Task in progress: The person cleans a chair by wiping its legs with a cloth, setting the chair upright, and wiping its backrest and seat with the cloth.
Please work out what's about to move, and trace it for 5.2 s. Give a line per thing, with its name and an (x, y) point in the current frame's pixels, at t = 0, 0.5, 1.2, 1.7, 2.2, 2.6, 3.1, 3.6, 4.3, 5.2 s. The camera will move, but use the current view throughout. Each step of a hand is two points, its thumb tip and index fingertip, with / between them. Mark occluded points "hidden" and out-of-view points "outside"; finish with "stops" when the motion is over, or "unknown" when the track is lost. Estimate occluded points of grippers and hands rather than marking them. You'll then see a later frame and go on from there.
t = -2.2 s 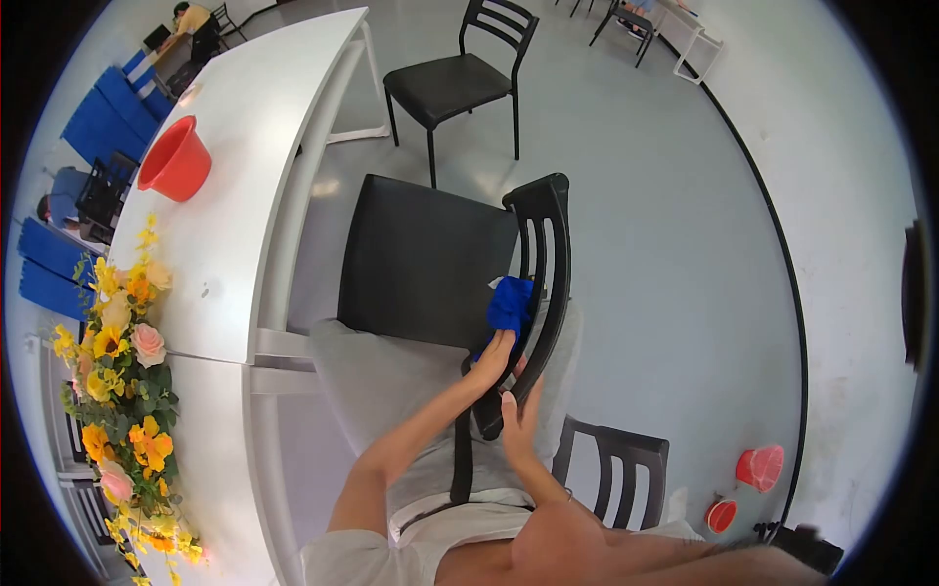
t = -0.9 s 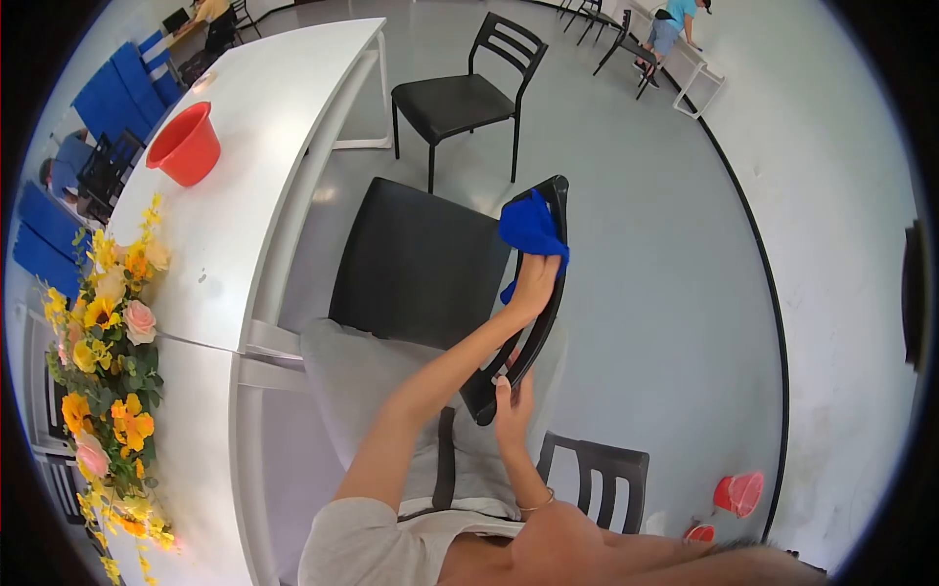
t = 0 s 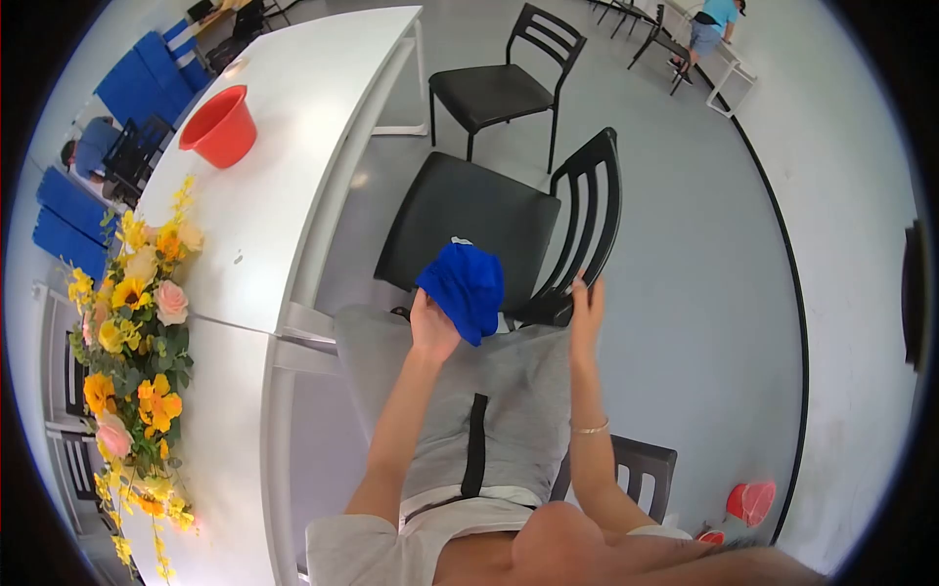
blue cloth: (464, 289) (444, 308) (456, 326) (440, 327) (441, 350) (453, 344) (459, 354) (457, 343) (484, 350) (469, 321)
black chair with slatted backrest: (499, 242) (498, 222) stops
left hand: (426, 279)/(453, 263) (452, 352)/(454, 326) (428, 326)/(439, 314) (410, 331)/(419, 307) (425, 338)/(426, 322) (417, 337)/(421, 330) (427, 339)/(428, 329) (417, 336)/(412, 320) (415, 341)/(431, 354) (422, 306)/(438, 308)
right hand: (579, 282)/(585, 265) (597, 215)/(594, 220) (491, 326)/(499, 312) (506, 329)/(507, 314) (484, 336)/(486, 339) (489, 334)/(492, 336) (500, 333)/(506, 337) (505, 335)/(507, 337) (535, 316)/(527, 278) (526, 298)/(516, 291)

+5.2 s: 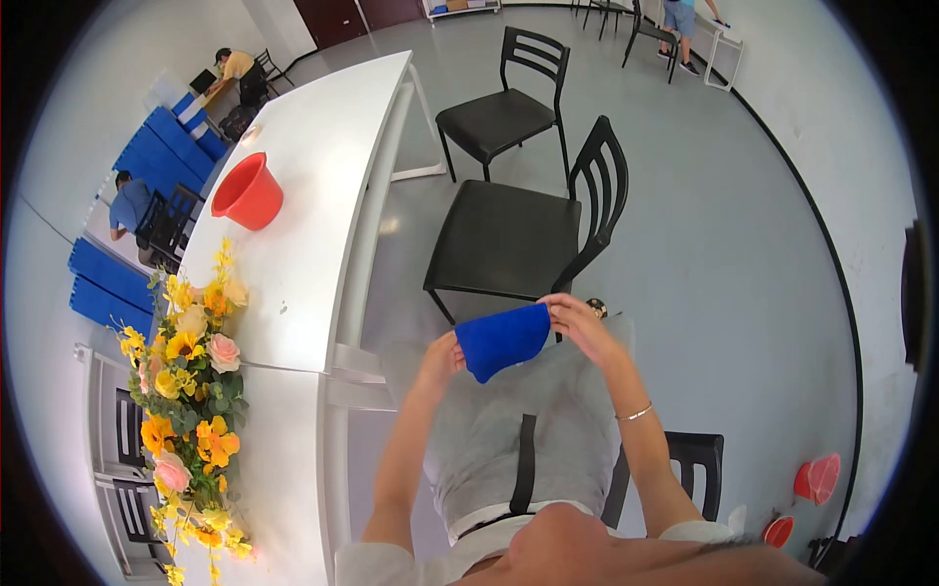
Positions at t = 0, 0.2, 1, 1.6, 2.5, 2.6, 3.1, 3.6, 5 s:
blue cloth: (502, 338) (503, 349) (480, 356) (470, 354) (451, 380) (449, 383) (448, 378) (444, 387) (584, 354)
black chair with slatted backrest: (528, 242) (528, 242) (528, 242) (528, 242) (526, 240) (526, 240) (505, 265) (508, 270) (573, 291)
left hand: (457, 331)/(473, 331) (460, 341)/(474, 341) (455, 353)/(456, 339) (437, 348)/(453, 332) (442, 383)/(431, 366) (440, 387)/(428, 370) (441, 382)/(429, 365) (436, 392)/(424, 374) (587, 367)/(591, 356)
right hand: (550, 308)/(541, 303) (536, 335)/(538, 327) (512, 350)/(503, 331) (503, 375)/(505, 352) (609, 205)/(619, 192) (600, 214)/(607, 196) (548, 285)/(559, 256) (589, 237)/(603, 223) (680, 319)/(684, 304)

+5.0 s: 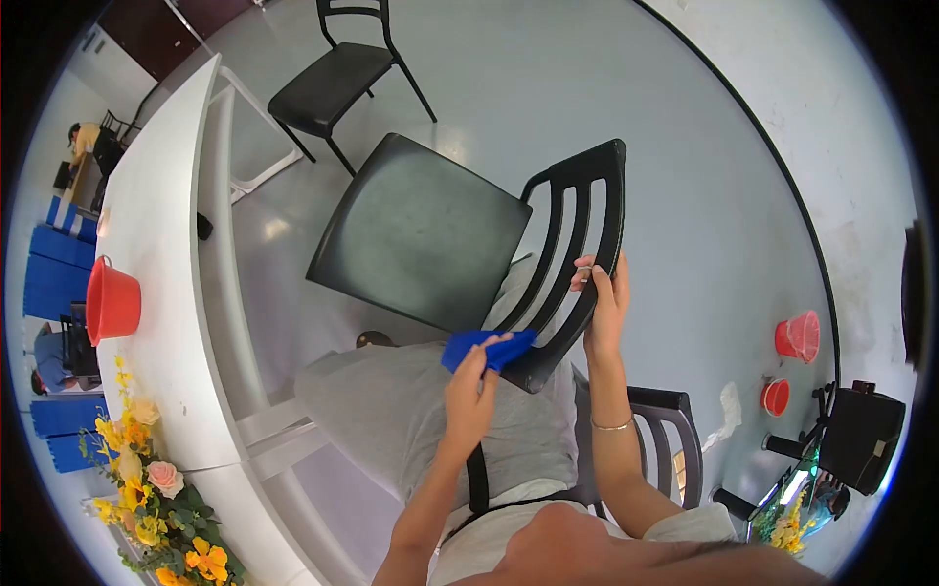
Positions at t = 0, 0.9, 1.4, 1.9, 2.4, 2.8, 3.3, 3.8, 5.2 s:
blue cloth: (486, 349) (430, 331) (399, 325) (438, 402) (414, 324) (512, 250) (411, 320) (489, 260) (404, 330)
black chair with slatted backrest: (462, 249) (434, 223) stops
left hand: (494, 364)/(495, 347) (430, 362)/(441, 331) (398, 354)/(400, 325) (416, 407)/(414, 387) (405, 406)/(387, 378) (394, 392)/(378, 364) (381, 334)/(393, 306) (415, 386)/(404, 360) (431, 404)/(434, 389)
right hand: (599, 266)/(599, 242) (525, 234)/(534, 206) (527, 269)/(537, 239) (453, 408)/(440, 380) (423, 352)/(398, 315) (529, 280)/(504, 240) (431, 356)/(398, 319) (509, 290)/(482, 250) (415, 356)/(380, 342)

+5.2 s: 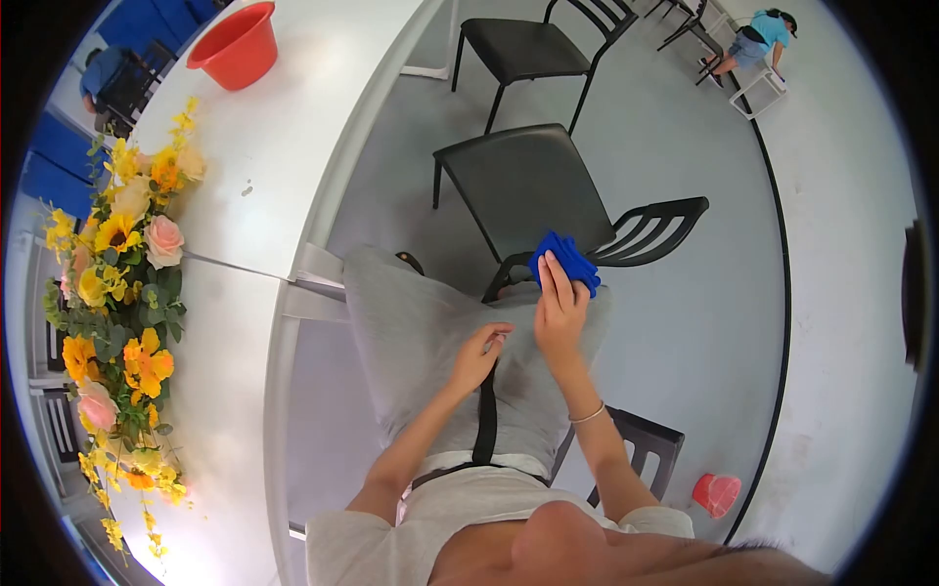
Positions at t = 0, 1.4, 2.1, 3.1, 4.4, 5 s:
blue cloth: (565, 265) (617, 265) (656, 255) (664, 249) (654, 259) (676, 213)
black chair with slatted backrest: (543, 209) (543, 209) (543, 209) (543, 209) (532, 210) (510, 216)
left hand: (502, 339)/(510, 329) (367, 549)/(400, 539) (344, 551)/(378, 537) (492, 301)/(503, 291) (553, 258)/(557, 274) (472, 288)/(487, 300)
right hand: (549, 290)/(544, 260) (605, 295)/(608, 262) (651, 273)/(649, 249) (654, 266)/(654, 243) (650, 278)/(646, 249) (674, 243)/(676, 205)

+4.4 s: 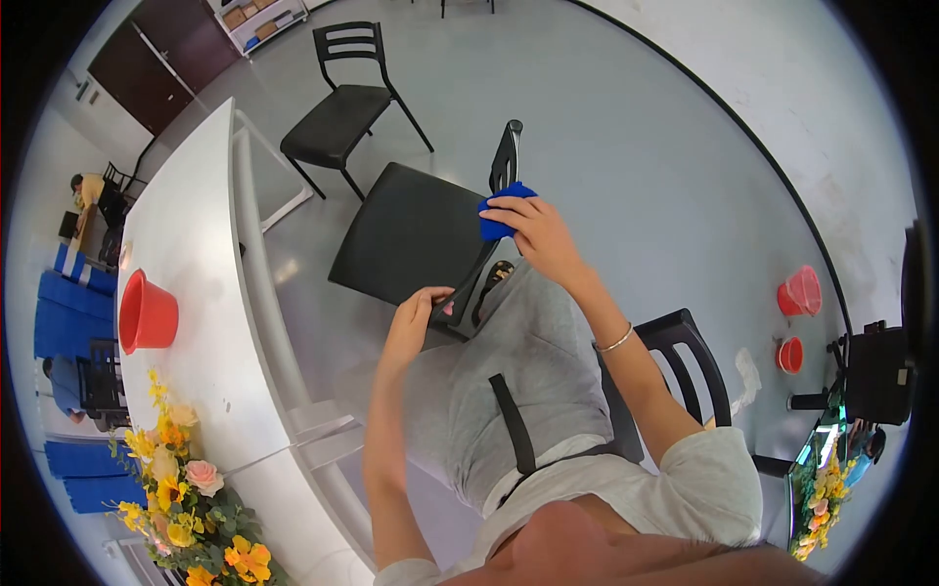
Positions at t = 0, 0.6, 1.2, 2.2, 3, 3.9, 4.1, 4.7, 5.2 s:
blue cloth: (506, 211) (478, 166) (448, 315) (485, 308) (470, 283) (449, 266) (449, 264) (455, 283) (453, 275)
black chair with slatted backrest: (433, 243) (421, 261) (423, 268) (415, 286) (402, 300) stops
left hand: (428, 290)/(449, 294) (393, 361)/(415, 358) (401, 369)/(417, 380) (399, 391)/(416, 403) (387, 421)/(403, 435) stops
right hand: (521, 227)/(490, 213) (503, 186)/(468, 162) (470, 341)/(441, 327) (489, 300)/(484, 283) (465, 269)/(473, 265) (437, 255)/(449, 241) (438, 254)/(449, 242) (438, 264)/(448, 256) (436, 253)/(445, 244)

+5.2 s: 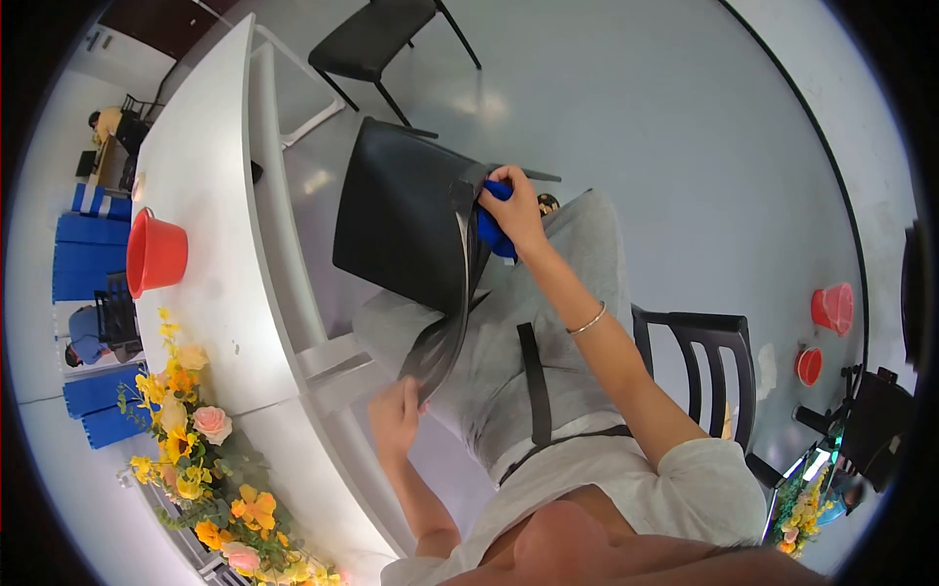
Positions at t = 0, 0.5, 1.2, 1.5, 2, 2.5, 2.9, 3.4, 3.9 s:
blue cloth: (497, 220) (500, 255) (501, 255) (496, 312) (537, 291) (555, 218) (564, 192) (574, 150) (597, 186)
black chair with slatted backrest: (433, 237) (434, 236) (432, 235) (433, 235) (454, 196) (462, 171) (463, 163) (469, 143) (474, 138)
left hand: (409, 379)/(422, 389) (409, 378)/(422, 386) (406, 376)/(422, 386) (407, 376)/(422, 387) (464, 289)/(464, 308) (513, 211)/(501, 221) (508, 217)/(496, 189) (409, 379)/(395, 363) (343, 480)/(306, 474)
right hand: (479, 192)/(492, 183) (482, 232)/(495, 226) (485, 239)/(496, 228) (479, 295)/(488, 283) (520, 262)/(524, 240) (518, 160)/(526, 143) (539, 140)/(540, 128) (549, 92)/(550, 116) (598, 132)/(587, 128)

